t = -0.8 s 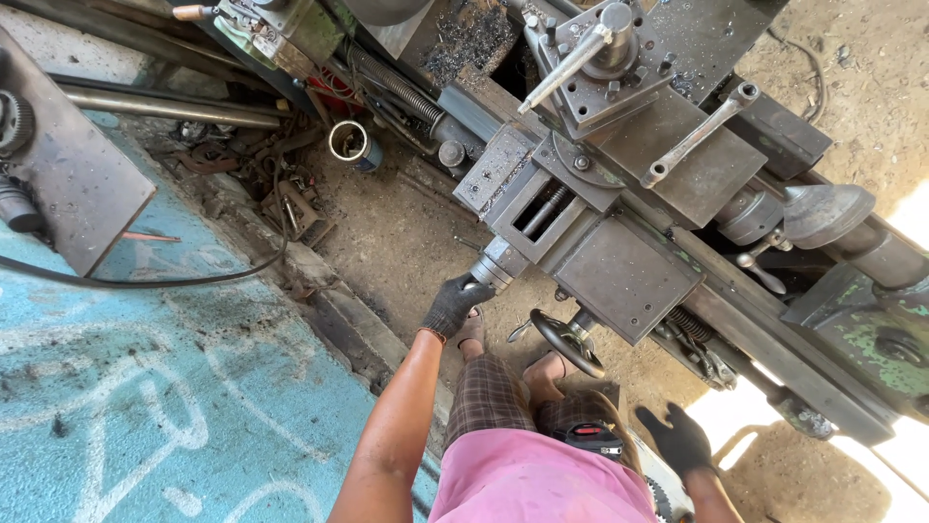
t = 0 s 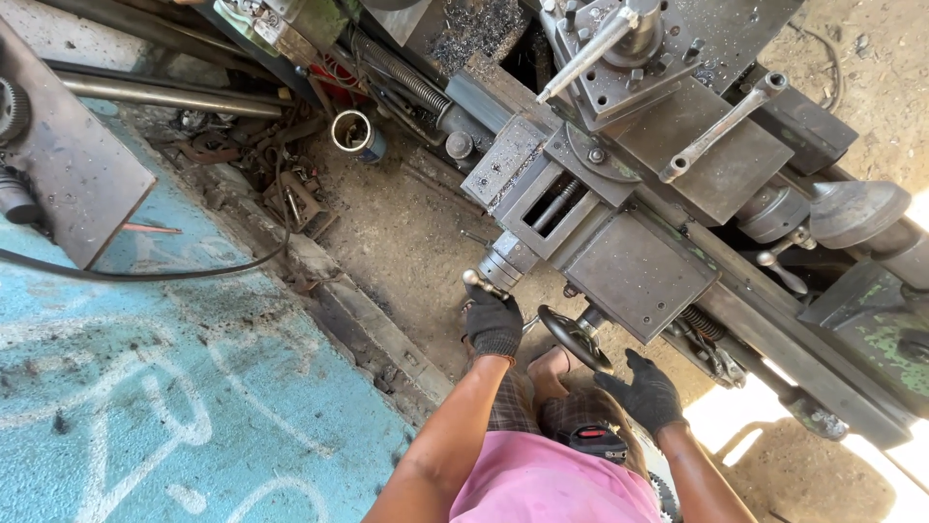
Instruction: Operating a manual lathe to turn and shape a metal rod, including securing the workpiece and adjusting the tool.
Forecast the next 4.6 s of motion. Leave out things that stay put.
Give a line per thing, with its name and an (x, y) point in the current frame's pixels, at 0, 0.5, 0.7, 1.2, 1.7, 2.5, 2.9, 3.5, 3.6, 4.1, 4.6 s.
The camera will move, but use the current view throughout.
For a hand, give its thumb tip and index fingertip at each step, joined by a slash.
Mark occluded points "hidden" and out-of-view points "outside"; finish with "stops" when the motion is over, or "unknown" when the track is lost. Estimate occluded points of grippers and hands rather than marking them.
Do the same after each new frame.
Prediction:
black carriage handwheel: (573, 338) (573, 338) (573, 338) (573, 338) (573, 338) (573, 338) (574, 343) (567, 335) (566, 332) (550, 334) (548, 341)
left hand: (510, 296)/(473, 290) (509, 304)/(453, 280) (522, 311)/(467, 281) (507, 310)/(464, 273) (501, 298)/(488, 296) (500, 295)/(466, 287) (489, 290)/(479, 291) (483, 281)/(470, 282) (480, 279)/(480, 260) (518, 309)/(477, 265) (516, 309)/(476, 265)
right hand: (595, 379)/(628, 352) (611, 385)/(638, 366) (611, 383)/(636, 368) (615, 379)/(646, 360) (615, 377)/(646, 356) (618, 376)/(648, 358) (605, 376)/(633, 357) (576, 355)/(582, 345) (576, 359)/(585, 341) (565, 350)/(577, 356) (571, 351)/(581, 365)

